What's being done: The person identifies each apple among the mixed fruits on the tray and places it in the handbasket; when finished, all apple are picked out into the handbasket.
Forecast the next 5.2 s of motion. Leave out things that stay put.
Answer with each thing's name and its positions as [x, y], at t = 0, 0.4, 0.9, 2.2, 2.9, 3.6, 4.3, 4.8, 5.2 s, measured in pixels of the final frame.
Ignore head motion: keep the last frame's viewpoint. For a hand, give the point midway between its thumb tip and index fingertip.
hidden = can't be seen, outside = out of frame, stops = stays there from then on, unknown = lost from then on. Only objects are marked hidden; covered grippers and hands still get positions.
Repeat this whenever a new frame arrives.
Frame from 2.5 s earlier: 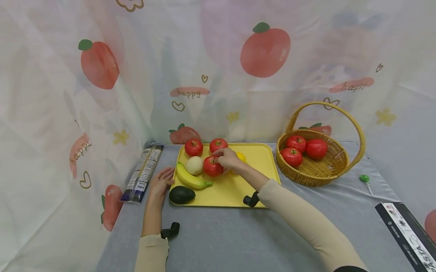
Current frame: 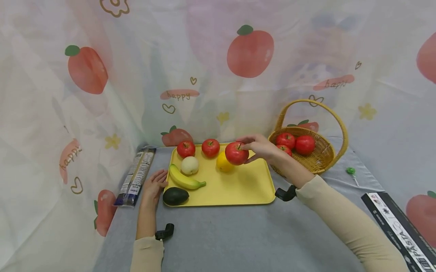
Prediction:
red apple: [236, 153] [244, 152] [255, 153] [284, 153] [289, 155] [291, 156] stops
right hand: [245, 145] [253, 143] [264, 144] [294, 144] [299, 146] stops

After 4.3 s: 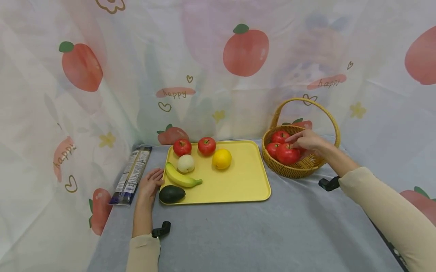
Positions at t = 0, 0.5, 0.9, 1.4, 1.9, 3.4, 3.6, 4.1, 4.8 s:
red apple: [288, 154] [290, 156] [287, 155] [283, 157] [280, 156] stops
right hand: [296, 144] [297, 147] [295, 147] [290, 149] [288, 150] [265, 133] [259, 133] [241, 133] [225, 134]

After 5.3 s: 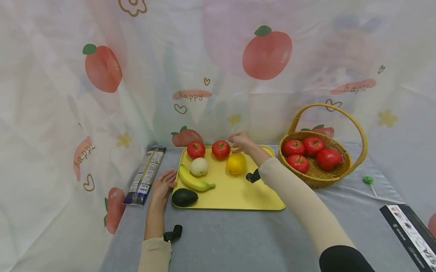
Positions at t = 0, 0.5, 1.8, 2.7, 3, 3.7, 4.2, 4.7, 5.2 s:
red apple: [221, 150] [221, 150] [225, 148] [227, 145] [229, 145] [235, 147] [243, 147] [253, 147] [266, 148]
right hand: [236, 139] [234, 143] [237, 142] [240, 139] [241, 140] [248, 141] [256, 141] [267, 140] [280, 141]

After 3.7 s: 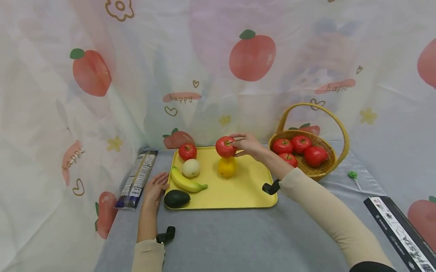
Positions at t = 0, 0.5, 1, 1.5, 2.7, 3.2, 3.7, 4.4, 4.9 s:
red apple: [225, 147] [233, 147] [243, 147] [255, 147] [287, 150] [301, 153] [305, 157] [308, 163] [309, 164]
right hand: [238, 141] [246, 140] [255, 139] [268, 140] [301, 143] [313, 146] [315, 149] [316, 154] [319, 156]

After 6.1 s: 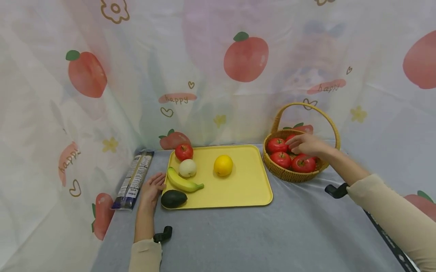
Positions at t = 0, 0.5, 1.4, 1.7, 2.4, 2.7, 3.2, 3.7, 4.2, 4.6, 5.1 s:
right hand: [296, 147] [275, 146] [242, 144] [236, 146] [219, 149] [211, 148] [203, 147] [200, 150] stops

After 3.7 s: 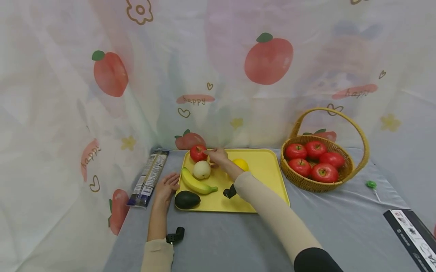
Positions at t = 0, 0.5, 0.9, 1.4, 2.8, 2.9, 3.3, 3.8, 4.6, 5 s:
red apple: [198, 153] [198, 153] [198, 153] [199, 154] [199, 155] [201, 155] [205, 154] [211, 153] [215, 153] [220, 153]
right hand: [215, 152] [213, 151] [211, 151] [212, 152] [212, 152] [213, 152] [217, 150] [222, 149] [228, 148] [232, 148]

